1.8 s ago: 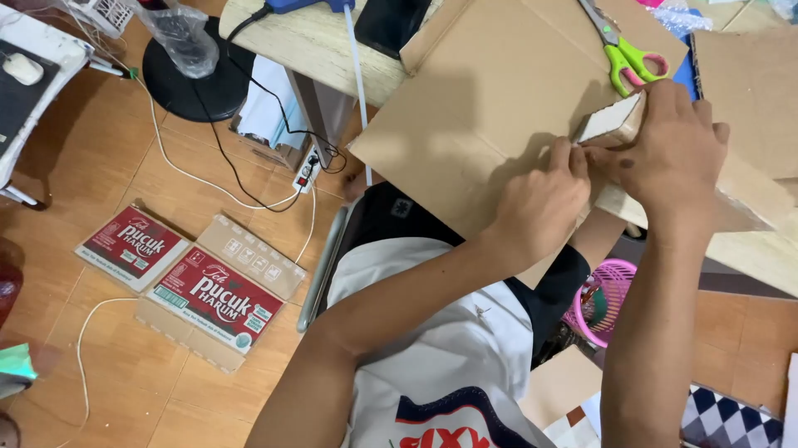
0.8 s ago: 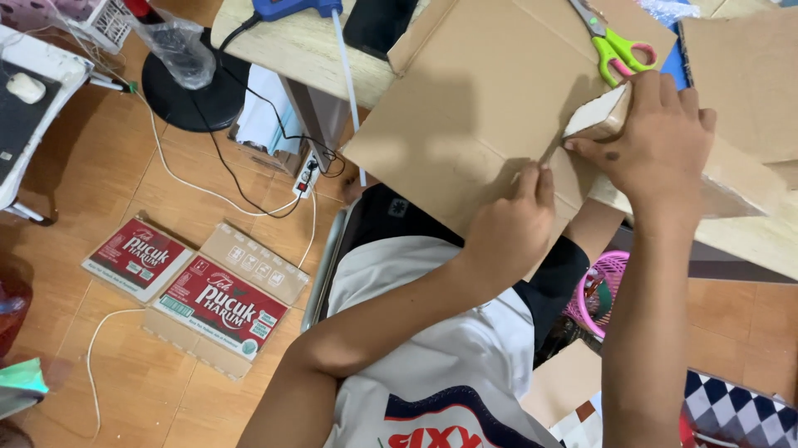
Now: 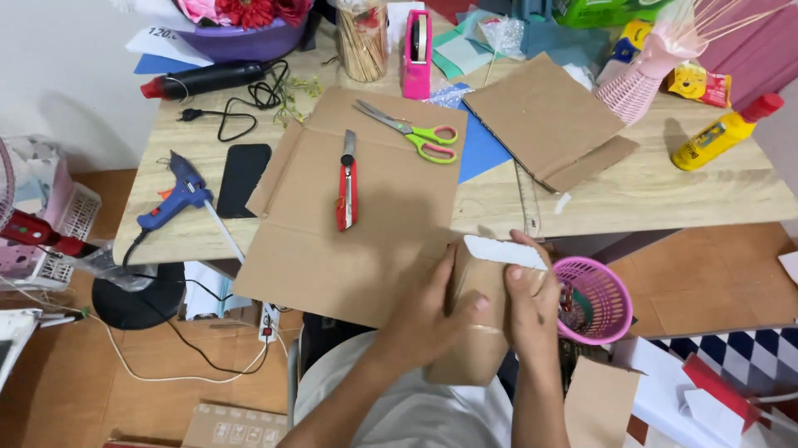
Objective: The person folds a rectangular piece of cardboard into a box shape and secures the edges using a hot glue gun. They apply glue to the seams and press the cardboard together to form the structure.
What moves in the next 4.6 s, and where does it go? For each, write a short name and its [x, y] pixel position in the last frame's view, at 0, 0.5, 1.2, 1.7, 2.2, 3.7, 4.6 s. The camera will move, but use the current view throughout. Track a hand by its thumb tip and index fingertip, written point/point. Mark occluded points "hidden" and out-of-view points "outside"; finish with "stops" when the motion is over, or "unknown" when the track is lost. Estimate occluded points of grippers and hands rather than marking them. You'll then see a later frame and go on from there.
taped cardboard box with white end: [484, 305] [458, 290] [414, 258] [384, 265] [346, 251] [423, 348] [429, 338]
left hand: [481, 298]/[460, 239] [444, 253]/[437, 214] [394, 271]/[375, 229] [367, 279]/[342, 224] [331, 271]/[296, 230] [430, 354]/[442, 310] [441, 351]/[441, 311]
right hand: [514, 267]/[512, 233] [462, 293]/[474, 244] [465, 292]/[459, 249] [434, 313]/[426, 274] [427, 334]/[415, 299] [441, 350]/[447, 357] [456, 340]/[453, 344]

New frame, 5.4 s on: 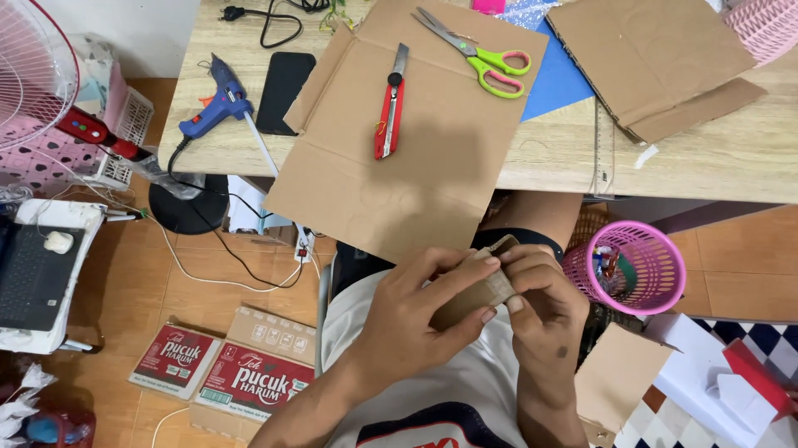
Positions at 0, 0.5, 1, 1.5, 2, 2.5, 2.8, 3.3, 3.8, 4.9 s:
taped cardboard box with white end: [474, 289] [473, 281] [468, 282] [463, 277] [462, 264] [448, 263] [455, 254] [448, 242] [439, 250] [457, 293]
left hand: [490, 305]/[492, 262] [476, 305]/[482, 261] [469, 311]/[475, 264] [439, 302]/[448, 269] [447, 292]/[441, 283] [392, 244]/[398, 221] [403, 269]/[390, 193] [395, 243]/[376, 189] [425, 277]/[380, 190] [430, 296]/[433, 271]
right hand: [508, 292]/[506, 296] [502, 284]/[502, 278] [491, 285]/[494, 288] [484, 279]/[486, 271] [468, 278]/[484, 261] [448, 293]/[516, 194] [477, 270]/[500, 203] [450, 306]/[483, 211] [441, 312]/[457, 221] [470, 299]/[487, 221]

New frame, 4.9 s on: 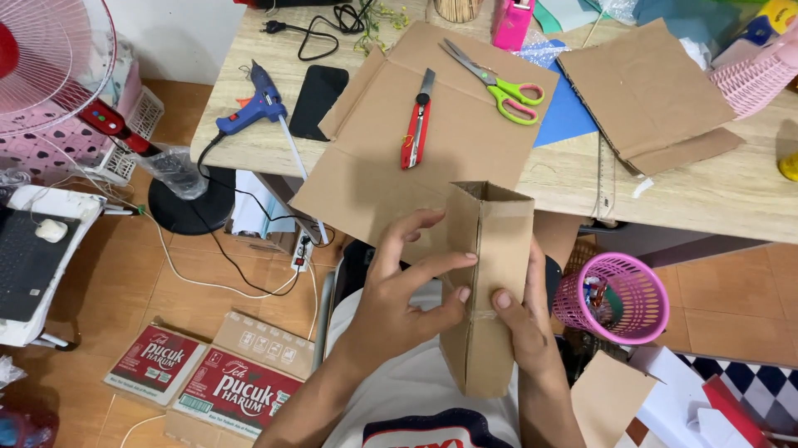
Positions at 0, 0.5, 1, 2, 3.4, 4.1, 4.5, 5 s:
taped cardboard box with white end: [486, 286] [525, 274] [505, 286] [528, 271] [511, 277] [475, 306] [477, 297] [465, 293]
left hand: [463, 286]/[470, 261] [467, 295]/[503, 287] [459, 270]/[491, 256] [501, 297]/[507, 294] [495, 283]/[496, 281] [454, 244]/[446, 261] [457, 231]/[428, 263] [459, 221]/[430, 260]
right hand: [498, 292]/[510, 226] [541, 277]/[558, 227] [521, 291]/[521, 237] [549, 274]/[561, 216] [529, 279]/[524, 229] [475, 296]/[471, 238] [473, 296]/[474, 230] [457, 298]/[459, 232]

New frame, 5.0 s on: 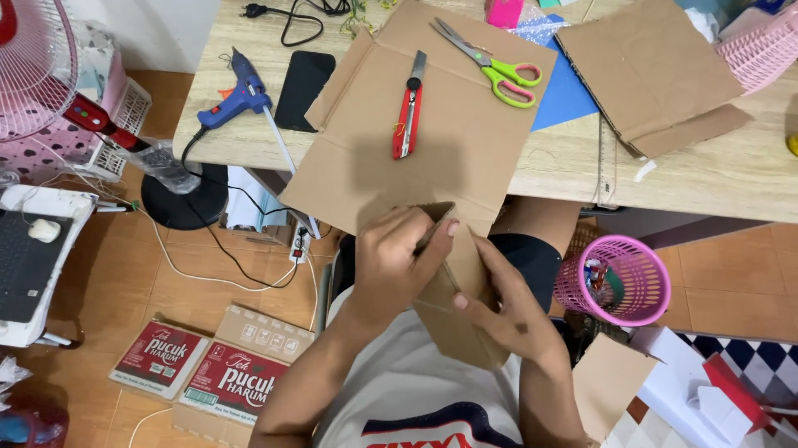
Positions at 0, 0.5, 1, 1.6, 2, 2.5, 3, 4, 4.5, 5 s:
taped cardboard box with white end: [459, 289] [455, 278] [483, 256] [493, 250] [498, 248] [491, 249] [497, 254] [475, 247] [455, 249] [452, 254]
left hand: [450, 216]/[421, 257] [427, 228]/[412, 267] [447, 258]/[458, 258] [452, 261]/[466, 254] [462, 279]/[468, 250] [445, 272]/[447, 253] [463, 280]/[466, 252] [446, 261]/[438, 259] [411, 272]/[400, 257] [413, 270]/[397, 247]
right hand: [451, 293]/[452, 224] [464, 285]/[448, 278] [456, 276]/[472, 265] [455, 274]/[457, 284] [467, 268]/[467, 278] [456, 276]/[471, 264] [471, 275]/[476, 282] [477, 271]/[482, 259] [493, 274]/[508, 256] [493, 271]/[500, 266]

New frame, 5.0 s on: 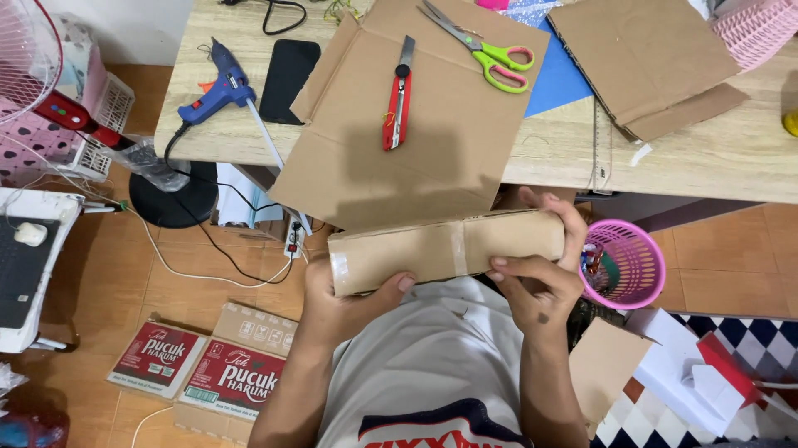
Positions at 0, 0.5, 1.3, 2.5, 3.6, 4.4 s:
taped cardboard box with white end: [446, 251] [454, 249] [453, 252] [465, 277] [467, 255] [464, 268]
left hand: [406, 270]/[389, 246] [423, 270]/[409, 265] [406, 248]/[393, 255] [450, 284]/[464, 263] [422, 221]/[420, 177] [429, 239]/[422, 188]
right hand: [488, 268]/[495, 263] [488, 270]/[517, 245] [507, 274]/[535, 247] [483, 279]/[485, 273] [491, 263]/[541, 198] [513, 257]/[537, 204]

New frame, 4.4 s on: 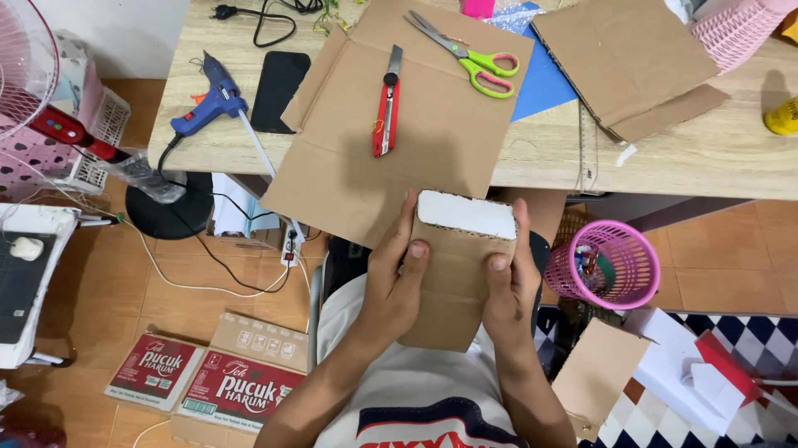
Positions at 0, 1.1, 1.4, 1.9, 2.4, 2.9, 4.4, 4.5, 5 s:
taped cardboard box with white end: [454, 270] [437, 288] [442, 289] [436, 292] [413, 306] [418, 292] [445, 268] [443, 275] [440, 279]
left hand: [417, 243]/[410, 193] [446, 305]/[464, 290] [447, 303]/[460, 294] [432, 307]/[421, 304] [213, 134]/[184, 111] [218, 138]/[204, 136] [422, 285]/[422, 288] [419, 288]/[421, 293] [418, 292]/[418, 302]
right hand: [501, 259]/[524, 206] [476, 301]/[471, 290] [462, 307]/[457, 272] [448, 303]/[440, 288] [457, 305]/[453, 293] [471, 294]/[472, 280] [467, 291]/[475, 259] [467, 302]/[463, 270] [460, 298]/[467, 289]

